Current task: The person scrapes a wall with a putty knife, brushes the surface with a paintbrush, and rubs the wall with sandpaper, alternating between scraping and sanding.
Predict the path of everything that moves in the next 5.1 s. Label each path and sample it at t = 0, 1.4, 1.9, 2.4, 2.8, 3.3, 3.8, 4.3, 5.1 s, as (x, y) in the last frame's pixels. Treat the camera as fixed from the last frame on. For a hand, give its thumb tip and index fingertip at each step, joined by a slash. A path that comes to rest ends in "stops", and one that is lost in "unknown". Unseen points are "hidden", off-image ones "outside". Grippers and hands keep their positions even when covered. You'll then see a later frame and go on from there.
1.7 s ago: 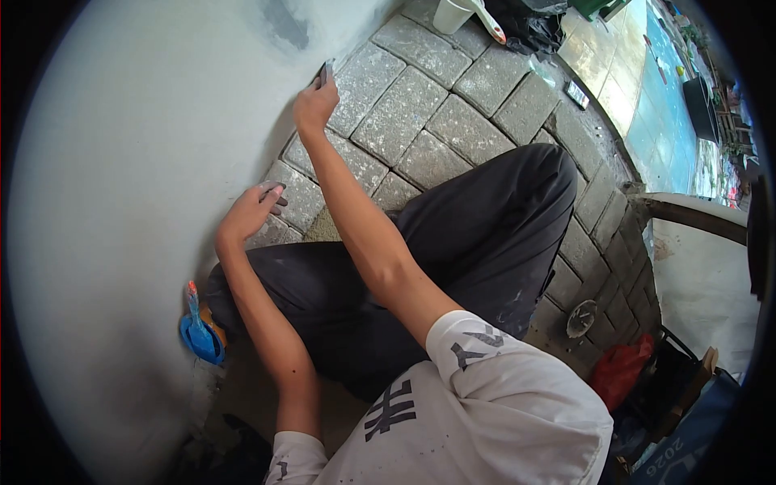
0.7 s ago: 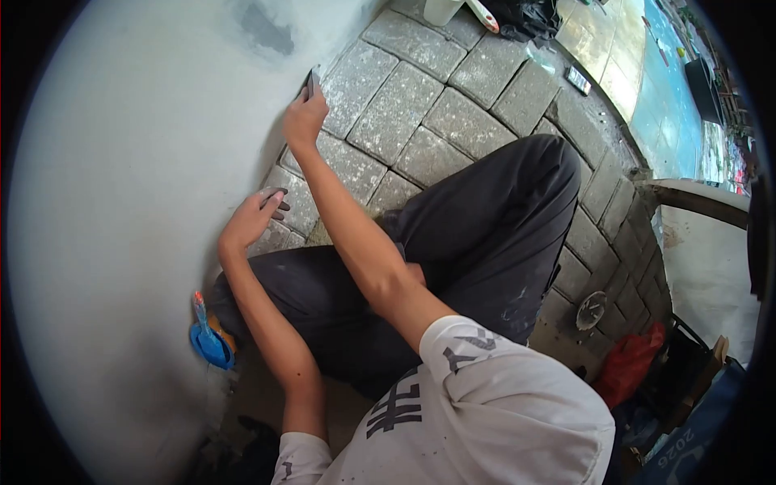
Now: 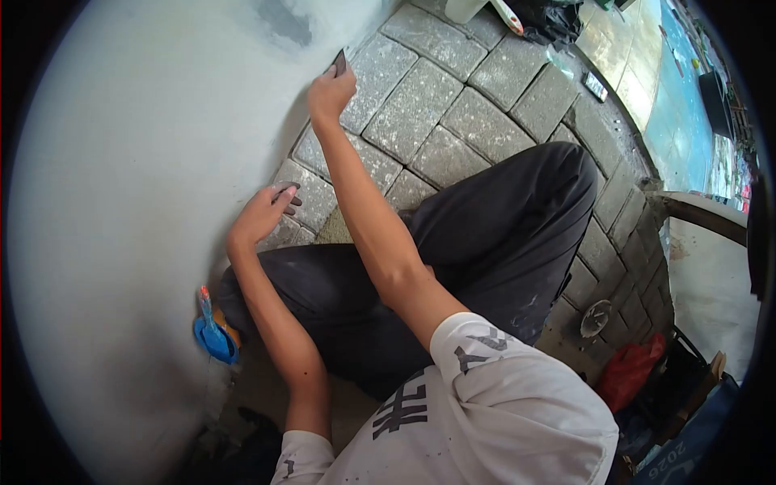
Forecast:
folded sandpaper sheet: (339, 63) (286, 108) (283, 111) (272, 111) (280, 109) (274, 109) (278, 108) (282, 110) (141, 183)
left hand: (292, 192)/(295, 193) (285, 191)/(283, 196) (279, 197)/(280, 198) (281, 194)/(281, 192) (282, 192)/(282, 197) (284, 191)/(281, 195) (283, 193)/(284, 194) (284, 190)/(284, 196) (290, 208)/(288, 205)
right hand: (332, 72)/(337, 57) (276, 121)/(286, 103) (276, 121)/(284, 100) (264, 125)/(273, 100) (274, 124)/(282, 104) (267, 128)/(276, 104) (271, 117)/(279, 102) (272, 123)/(273, 113) (168, 214)/(131, 179)

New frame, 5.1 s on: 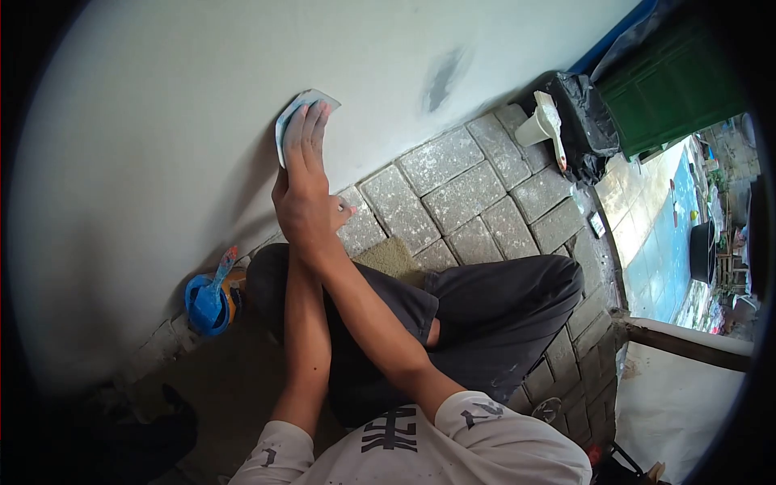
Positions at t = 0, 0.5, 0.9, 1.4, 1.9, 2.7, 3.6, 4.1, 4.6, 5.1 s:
folded sandpaper sheet: (301, 119) (334, 112) (329, 109) (306, 122) (335, 95) (331, 81) (321, 81) (311, 93) (288, 103) (269, 116)
left hand: (347, 225)/(341, 223) (346, 223)/(342, 220) (346, 220)/(345, 214) (359, 214)/(362, 196) (357, 216)/(351, 207) (365, 218)/(351, 214) (368, 219)/(354, 213) (367, 217)/(355, 210) (368, 214)/(362, 204) unknown
right hand: (296, 161)/(302, 108) (322, 152)/(330, 98) (328, 147)/(321, 97) (326, 156)/(299, 113) (335, 136)/(321, 87) (341, 125)/(302, 83) (332, 116)/(305, 74) (317, 132)/(294, 88) (305, 137)/(277, 93) (294, 151)/(254, 112)

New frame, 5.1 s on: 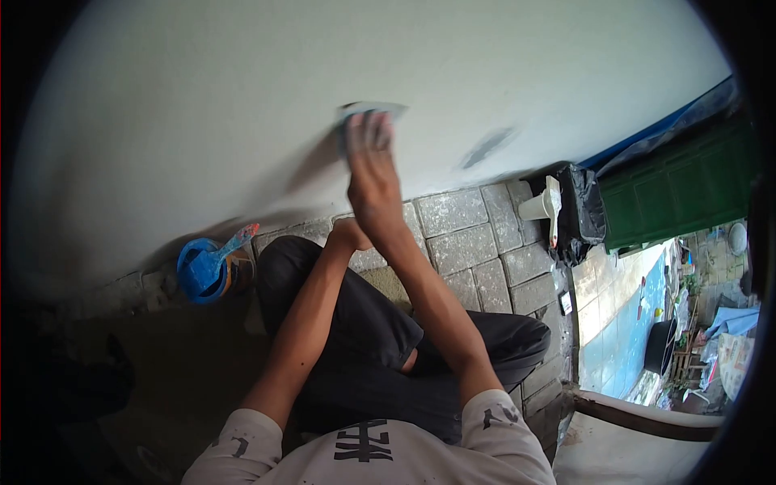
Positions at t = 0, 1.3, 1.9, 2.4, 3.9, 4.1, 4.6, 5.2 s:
folded sandpaper sheet: (367, 124) (413, 121) (395, 107) (386, 104) (448, 97) (528, 66) (506, 91) (529, 107)
right hand: (371, 161)/(362, 114) (388, 157)/(401, 115) (384, 153)/(394, 105) (389, 150)/(391, 98) (431, 123)/(445, 79) (509, 80)/(536, 51) (470, 106)/(500, 81) (509, 111)/(535, 103)

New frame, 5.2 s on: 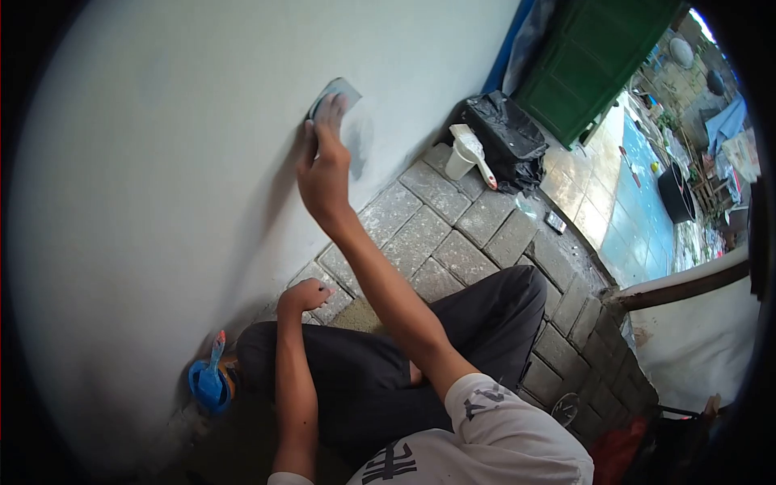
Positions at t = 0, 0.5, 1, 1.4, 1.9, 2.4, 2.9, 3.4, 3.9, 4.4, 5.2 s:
folded sandpaper sheet: (333, 102) (298, 117) (321, 99) (353, 104) (331, 111) (362, 76) (344, 81) (386, 96) (424, 212) (403, 230) (402, 236)
left hand: (332, 290)/(322, 299) (331, 291)/(324, 298) (330, 288)/(325, 288) (330, 289)/(320, 283) (330, 287)/(324, 290) stops
right hand: (316, 122)/(338, 94) (288, 150)/(297, 109) (314, 127)/(331, 100) (340, 118)/(356, 101) (321, 137)/(341, 104) (362, 81)/(358, 76) (337, 98)/(354, 70) (377, 111)/(384, 97) (447, 207)/(434, 202) (421, 218)/(407, 221) (418, 222)/(407, 226)

